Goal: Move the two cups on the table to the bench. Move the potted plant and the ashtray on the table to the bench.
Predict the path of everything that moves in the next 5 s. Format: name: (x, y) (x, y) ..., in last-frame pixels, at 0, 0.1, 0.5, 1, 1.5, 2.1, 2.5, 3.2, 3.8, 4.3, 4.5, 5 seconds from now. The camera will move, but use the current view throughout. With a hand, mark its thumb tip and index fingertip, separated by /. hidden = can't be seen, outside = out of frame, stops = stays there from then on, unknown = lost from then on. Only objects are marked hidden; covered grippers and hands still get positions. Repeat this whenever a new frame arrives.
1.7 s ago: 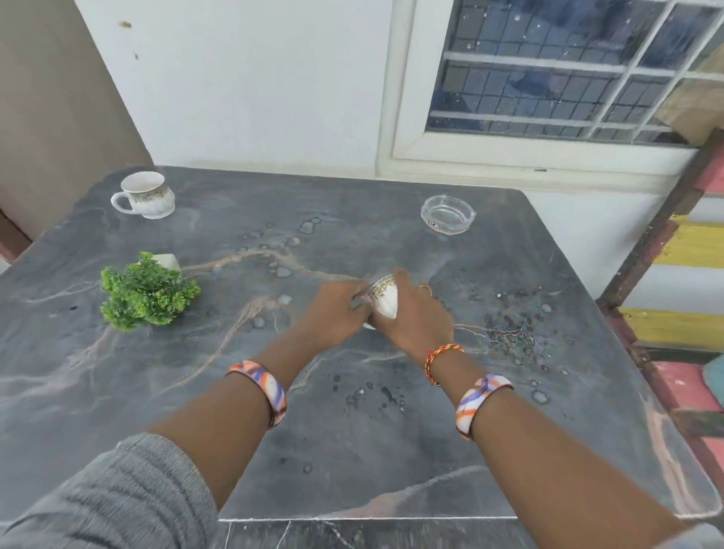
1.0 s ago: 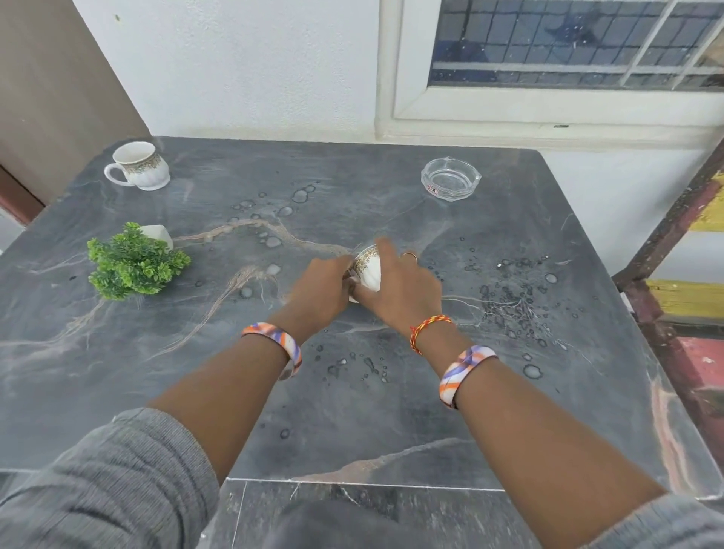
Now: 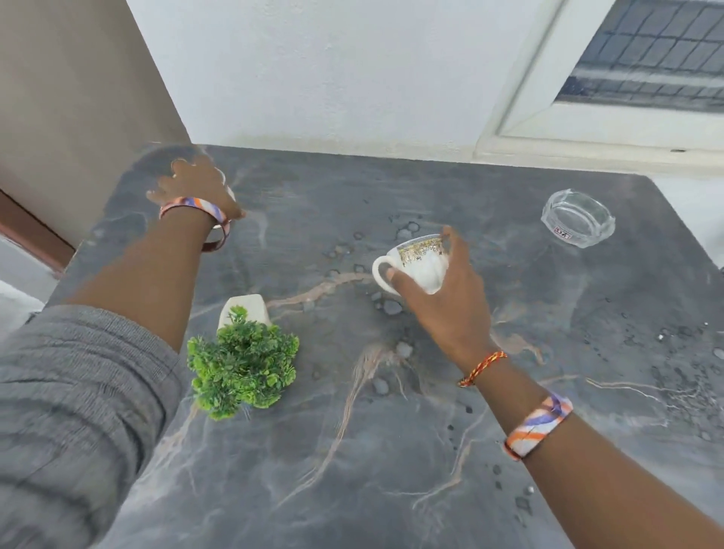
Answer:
white cup with gold pattern: (419, 264) (438, 264) (694, 351) outside outside outside outside outside outside stops
white cup with gold pattern: (219, 185) (226, 184) (570, 255) outside outside outside outside outside stops
left hand: (237, 207)/(202, 177) (227, 196)/(208, 182) (588, 289)/(564, 223) outside outside outside outside outside outside outside outside (664, 295)/(631, 280)
right hand: (387, 263)/(444, 221) (403, 262)/(469, 218) (635, 343)/(704, 315) outside outside outside outside outside outside outside outside (657, 308)/(639, 265)

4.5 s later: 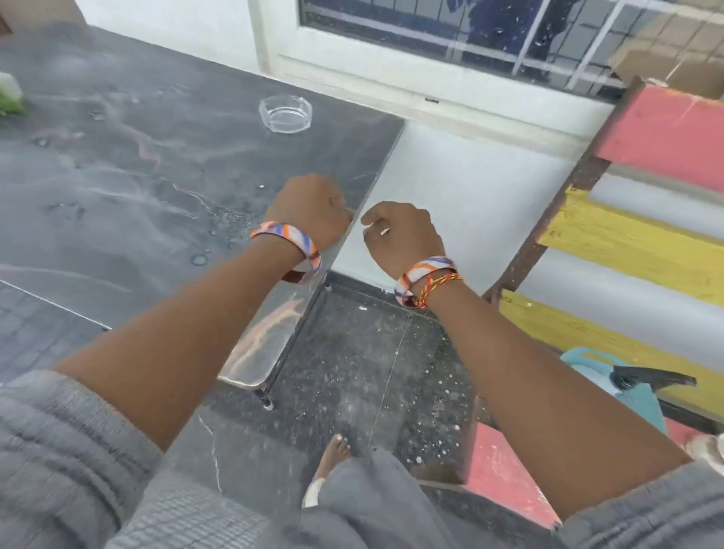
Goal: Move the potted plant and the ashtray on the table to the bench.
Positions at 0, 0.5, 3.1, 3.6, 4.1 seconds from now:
small green plant in white pot: (8, 97) (8, 97) hidden hidden outside
clear glass ashtray: (285, 113) (285, 113) outside outside outside
left hand: (350, 207)/(335, 214) (239, 136)/(231, 125) unknown
right hand: (369, 228)/(357, 223) (262, 162)/(278, 137) outside outside outside

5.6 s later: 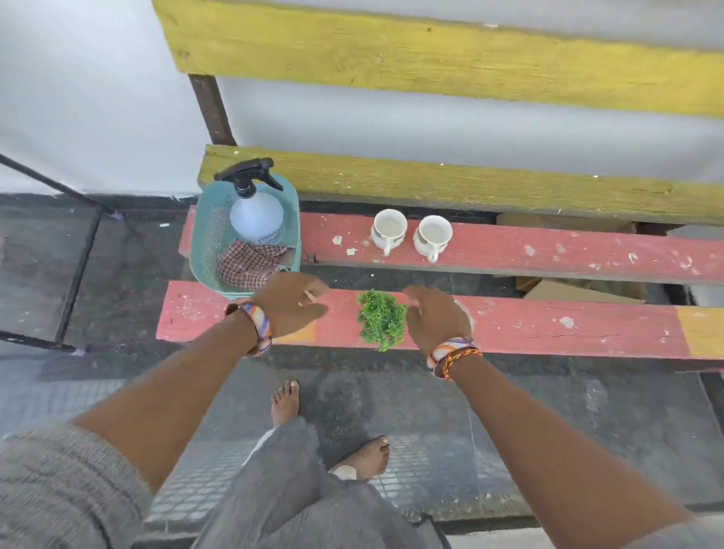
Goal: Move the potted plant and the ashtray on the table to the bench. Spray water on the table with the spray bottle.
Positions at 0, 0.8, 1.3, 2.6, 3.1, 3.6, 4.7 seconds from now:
white spray bottle with black trigger: (255, 208) (252, 210) (187, 175) outside outside outside outside
left hand: (325, 306)/(324, 290) (143, 165)/(159, 162) (77, 162)/(97, 159) outside outside outside outside
right hand: (416, 305)/(405, 286) (236, 186)/(285, 179) (144, 134)/(196, 101) outside outside outside outside

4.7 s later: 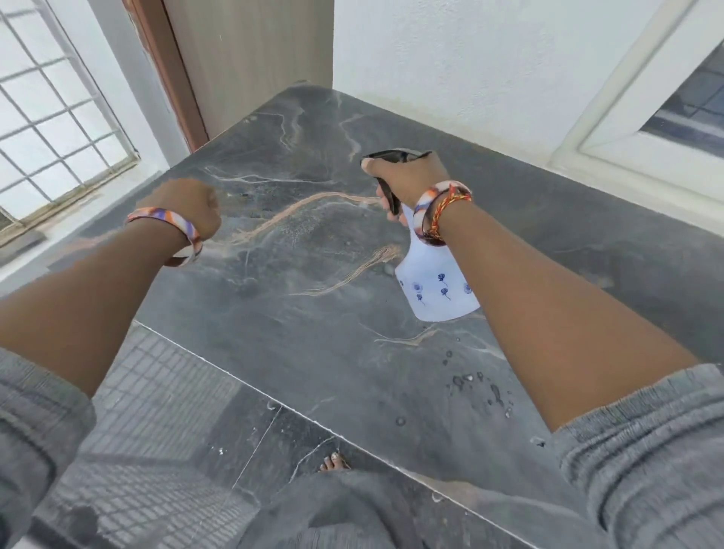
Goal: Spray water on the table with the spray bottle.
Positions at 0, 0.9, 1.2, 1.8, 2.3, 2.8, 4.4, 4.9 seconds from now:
white spray bottle with black trigger: (431, 260) outside outside outside outside outside outside outside
left hand: (200, 208)/(205, 214) (292, 295)/(297, 290) (322, 329)/(336, 326) (382, 382)/(400, 377) outside/(586, 534) outside outside outside
right hand: (361, 161)/(371, 184) (387, 380)/(394, 423) (499, 534)/outside outside outside outside outside unknown

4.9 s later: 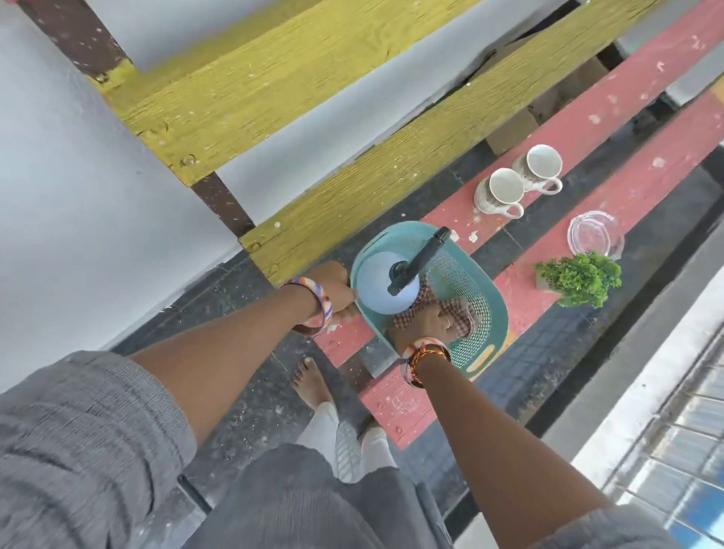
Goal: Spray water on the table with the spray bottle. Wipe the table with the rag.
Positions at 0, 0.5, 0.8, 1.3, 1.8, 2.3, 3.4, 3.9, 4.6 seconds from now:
red and white checkered rag: (436, 328) (445, 321) (530, 448) hidden hidden outside outside outside outside
left hand: (355, 291)/(352, 305) (339, 309)/(333, 325) (417, 374)/(404, 362) unknown

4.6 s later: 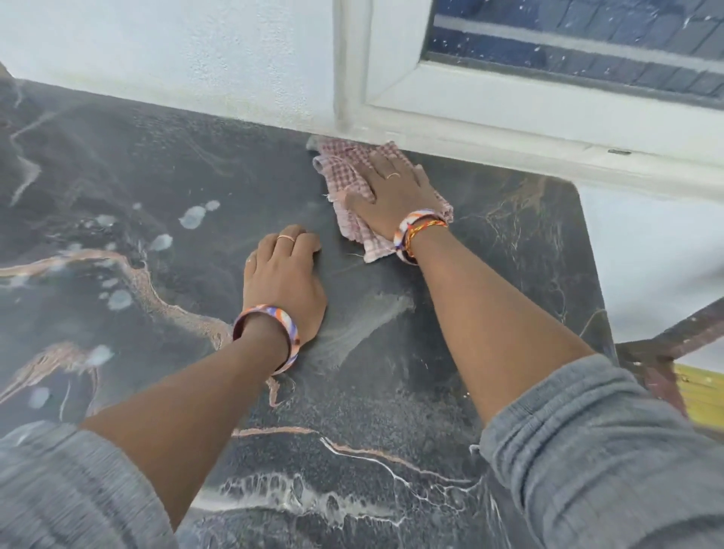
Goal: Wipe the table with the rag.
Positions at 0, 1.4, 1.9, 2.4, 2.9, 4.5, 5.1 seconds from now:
red and white checkered rag: (371, 195) (554, 238) (483, 263) (606, 425) (297, 290) (567, 211) (367, 229)
left hand: (306, 269)/(314, 249) (305, 267)/(313, 247) (306, 265)/(314, 246) (305, 270)/(316, 246) (195, 262)/(215, 235) (385, 237)/(391, 225) (290, 265)/(304, 263)
right hand: (359, 189)/(367, 155) (532, 218)/(568, 205) (462, 253)/(484, 225) (577, 395)/(631, 384) (269, 284)/(298, 249) (548, 193)/(577, 185) (335, 226)/(356, 192)

